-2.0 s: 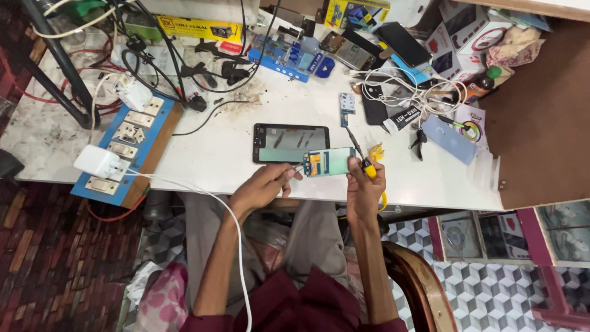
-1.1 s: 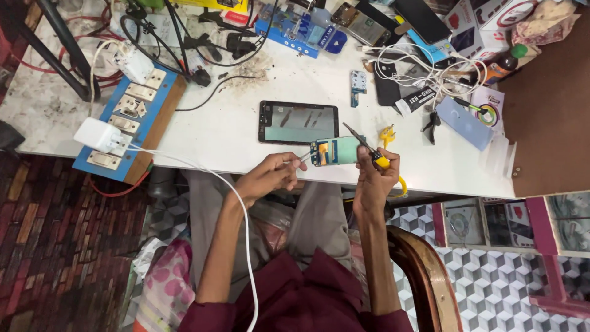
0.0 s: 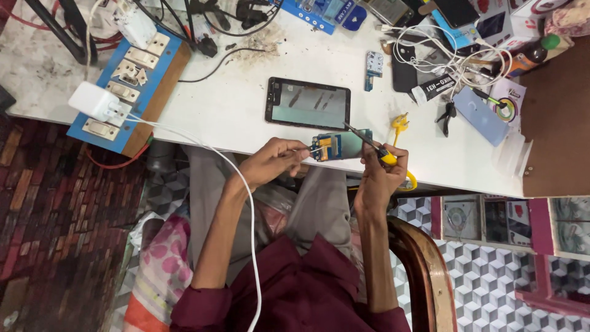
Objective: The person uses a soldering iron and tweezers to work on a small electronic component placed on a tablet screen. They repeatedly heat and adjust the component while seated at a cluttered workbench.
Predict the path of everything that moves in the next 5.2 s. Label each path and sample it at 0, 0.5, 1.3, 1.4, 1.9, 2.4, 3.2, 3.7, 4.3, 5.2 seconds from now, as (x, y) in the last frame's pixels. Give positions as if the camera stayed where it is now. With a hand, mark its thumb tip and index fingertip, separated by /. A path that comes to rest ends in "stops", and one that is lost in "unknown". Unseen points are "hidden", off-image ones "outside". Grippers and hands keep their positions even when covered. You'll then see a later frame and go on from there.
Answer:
small phone circuit board with display: (341, 146) (333, 124) (312, 109) (311, 110) (316, 106) (316, 109) (318, 114) stops
yellow soldering iron: (383, 153) (377, 140) (385, 135) (382, 138) (380, 139) (381, 133) (385, 141) (387, 141) (386, 138) (392, 139)
metal tweezers: (302, 150) (299, 131) (294, 104) (294, 106) hidden hidden (293, 108) stops
left hand: (309, 156)/(314, 162) (305, 122)/(304, 129) (288, 110)/(287, 108) (290, 110)/(289, 109) (292, 110)/(292, 110) (288, 116)/(289, 114) (293, 112)/(292, 116) (291, 115)/(290, 113) (293, 115)/(292, 111) (295, 112)/(291, 109)
right hand: (369, 148)/(386, 148) (363, 134)/(379, 132) (376, 122)/(387, 132) (370, 128)/(382, 135) (367, 128)/(379, 134) (370, 124)/(383, 132) (375, 129)/(385, 137) (375, 130)/(387, 137) (375, 128)/(383, 135) (382, 131)/(391, 136)

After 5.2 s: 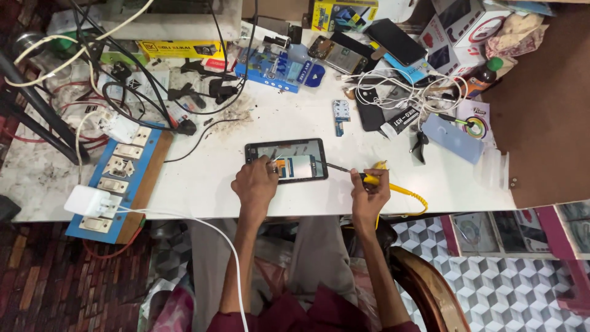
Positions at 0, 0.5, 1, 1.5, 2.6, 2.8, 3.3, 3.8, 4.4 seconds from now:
left hand: (272, 167)/(269, 164) (275, 166)/(275, 170) (274, 167)/(279, 174) (276, 167)/(276, 175) (274, 163)/(274, 168) stops

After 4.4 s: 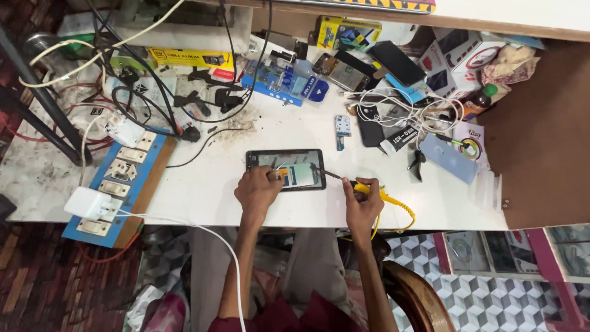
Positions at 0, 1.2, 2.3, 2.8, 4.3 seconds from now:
yellow soldering iron: (358, 186) (359, 189) (362, 197) (359, 190) (357, 188)
metal tweezers: (275, 169) (275, 169) (275, 168) (275, 170) (283, 182)
left hand: (276, 178)/(275, 176) (276, 175)/(274, 177) (275, 174)/(273, 179) (276, 176)/(275, 180) (287, 177)/(294, 184)
right hand: (345, 181)/(356, 183) (349, 181)/(357, 187) (353, 192)/(359, 195) (349, 185)/(357, 187) (347, 181)/(356, 185)

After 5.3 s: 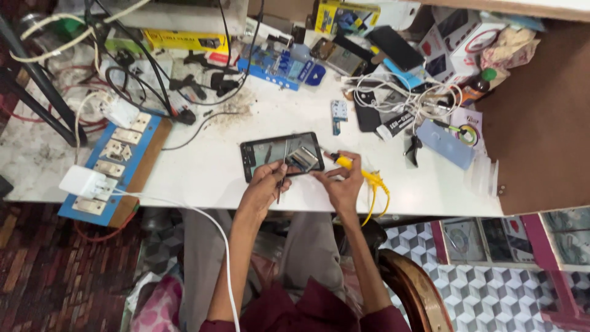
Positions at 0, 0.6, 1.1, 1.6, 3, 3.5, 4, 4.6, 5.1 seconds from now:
small phone circuit board with display: (302, 159) (303, 160) (306, 159) (297, 166) (329, 173) (342, 161) (320, 172) (288, 161) (291, 153)
yellow soldering iron: (342, 160) (336, 161) (331, 168) (319, 180) (365, 169) (383, 176) (364, 180) (366, 168) (364, 179)
metal tweezers: (282, 172) (283, 160) (272, 168) (276, 169) (300, 169) (288, 173) (292, 184) (268, 168) (272, 157)
left hand: (286, 164)/(295, 170) (283, 167)/(291, 167) (269, 173)/(273, 173) (275, 172)/(278, 180) (307, 173)/(301, 172) (284, 178)/(287, 180) (293, 188)/(291, 202) (267, 171)/(268, 173) (269, 162)/(268, 162)
right hand: (312, 173)/(340, 154) (319, 163)/(333, 156) (320, 168)/(329, 160) (311, 178)/(312, 170) (353, 167)/(363, 166) (369, 168)/(377, 173) (346, 170)/(358, 176) (355, 164)/(365, 163) (355, 169)/(362, 176)

